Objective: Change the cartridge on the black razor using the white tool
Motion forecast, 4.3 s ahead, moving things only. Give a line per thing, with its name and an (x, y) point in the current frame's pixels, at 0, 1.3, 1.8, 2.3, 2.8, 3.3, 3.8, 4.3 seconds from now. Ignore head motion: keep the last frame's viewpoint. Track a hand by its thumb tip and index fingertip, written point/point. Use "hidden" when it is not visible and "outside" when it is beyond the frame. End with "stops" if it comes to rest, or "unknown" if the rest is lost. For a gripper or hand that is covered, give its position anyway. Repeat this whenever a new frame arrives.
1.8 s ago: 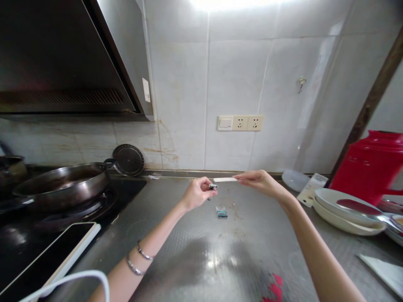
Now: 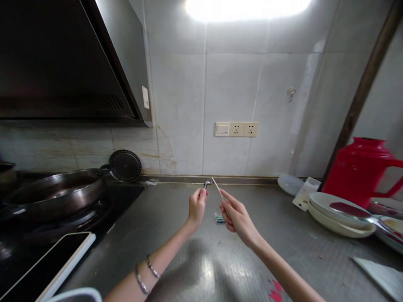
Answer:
right hand: (222, 202)/(220, 190) (218, 212)/(220, 195) (219, 211)/(221, 194) (220, 211)/(222, 194) (219, 211)/(220, 196) (223, 205)/(225, 190) (222, 208)/(224, 192) (221, 212)/(224, 195)

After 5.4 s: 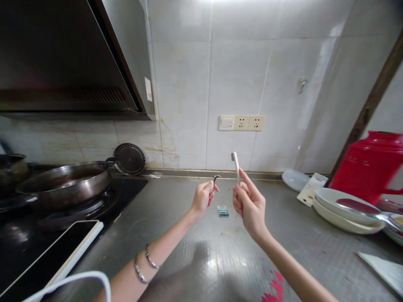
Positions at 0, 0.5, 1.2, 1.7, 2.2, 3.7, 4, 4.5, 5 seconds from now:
black and grey razor handle: (213, 183) (216, 184) (216, 183) (215, 183) (216, 194) (215, 194) (214, 193) (215, 195) (215, 197)
white toothbrush: (239, 180) (250, 161) (242, 173) (243, 174) (245, 173) (243, 175) (241, 175) (242, 175) (234, 178)
right hand: (238, 186)/(240, 170) (251, 163)/(244, 161) (240, 175)/(240, 177) (240, 177)/(240, 177) (243, 175)/(242, 175) (238, 177)/(239, 176) (237, 178)/(238, 177) (238, 178)/(239, 176) (233, 181)/(233, 180)

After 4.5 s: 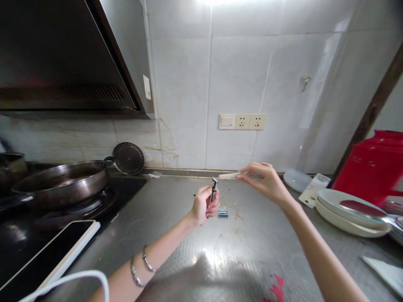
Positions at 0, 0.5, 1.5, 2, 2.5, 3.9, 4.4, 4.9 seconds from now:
black and grey razor handle: (213, 195) (213, 197) (211, 193) (211, 194) (209, 183) (213, 192) (211, 190) (207, 190)
white toothbrush: (241, 175) (233, 179) (239, 175) (238, 175) (245, 170) (238, 193) (236, 190) (230, 185)
left hand: (214, 184)/(216, 197) (215, 185)/(216, 198) (212, 183)/(214, 197) (212, 184)/(213, 197) (211, 184)/(215, 188) (214, 192)/(218, 195) stops
right hand: (237, 178)/(238, 177) (232, 182)/(232, 180) (237, 178)/(237, 177) (235, 178)/(235, 177) (245, 174)/(234, 168) (237, 192)/(227, 189) (236, 190)/(226, 187) (229, 188)/(219, 183)

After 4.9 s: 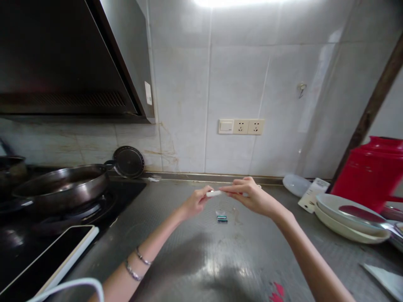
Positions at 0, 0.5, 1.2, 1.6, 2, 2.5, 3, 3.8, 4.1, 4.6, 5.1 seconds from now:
black and grey razor handle: (207, 195) (208, 191) (205, 197) (208, 201) (211, 204) (212, 207) (213, 209) (215, 208) (213, 207) (214, 208) (210, 205)
white toothbrush: (229, 190) (233, 184) (226, 189) (222, 208) (222, 211) (219, 225) (220, 223) (229, 215) (227, 225) (227, 219) (222, 224)
left hand: (211, 196)/(216, 198) (211, 193)/(214, 195) (213, 190)/(209, 192) (215, 196)/(214, 197) (218, 199)/(217, 200) (218, 201)/(217, 203) (219, 204)/(219, 205) (220, 203)/(220, 205) (220, 203)/(218, 204) (221, 203)/(218, 205) (218, 200)/(215, 201)
right hand: (228, 194)/(218, 188) (231, 189)/(222, 184) (224, 193)/(219, 191) (222, 202)/(217, 214) (220, 208)/(219, 223) (218, 215)/(218, 231) (220, 213)/(219, 230) (225, 207)/(227, 228) (225, 212)/(226, 233) (225, 213)/(226, 234) (221, 215)/(223, 235)

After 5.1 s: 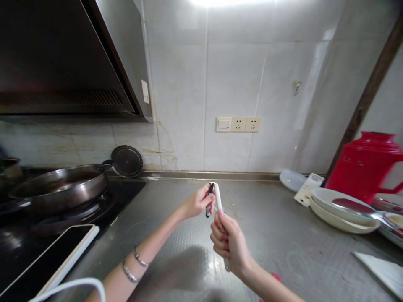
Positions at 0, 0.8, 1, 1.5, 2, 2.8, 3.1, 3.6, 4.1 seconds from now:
black and grey razor handle: (210, 200) (200, 218) (201, 224) (203, 228) (203, 227) (203, 230) stops
white toothbrush: (221, 218) (229, 199) (226, 200) (220, 209) (219, 207) (220, 205) (218, 206) (219, 206) (219, 209)
left hand: (217, 195)/(214, 196) (204, 209)/(204, 211) (205, 214)/(205, 217) (206, 219)/(208, 223) (205, 218)/(207, 221) (206, 222)/(207, 224) stops
right hand: (220, 209)/(223, 229) (226, 198)/(238, 212) (224, 198)/(227, 207) (218, 208)/(227, 217) (217, 208)/(225, 216) (216, 206)/(224, 214) (214, 206)/(224, 213) (216, 207)/(227, 214) (217, 208)/(229, 216)

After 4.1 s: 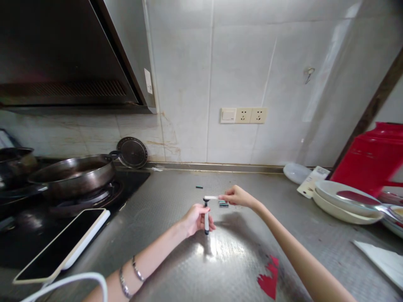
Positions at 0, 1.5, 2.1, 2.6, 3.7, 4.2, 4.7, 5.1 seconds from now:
black and grey razor handle: (207, 216) (207, 216) (207, 217) (205, 211) (195, 197) (197, 200) stops
white toothbrush: (222, 198) (221, 196) (221, 195) (228, 188) (222, 203) (212, 216) stops
left hand: (209, 209)/(209, 210) (210, 208)/(209, 210) (212, 209)/(210, 211) (210, 204)/(210, 205) (200, 191)/(201, 185) (202, 195)/(203, 190) stops
right hand: (220, 196)/(231, 204) (221, 195)/(231, 203) (219, 195)/(228, 202) (227, 188)/(226, 191) (221, 199)/(223, 203) (213, 207)/(213, 208) (218, 198)/(221, 203) (228, 200)/(226, 201)

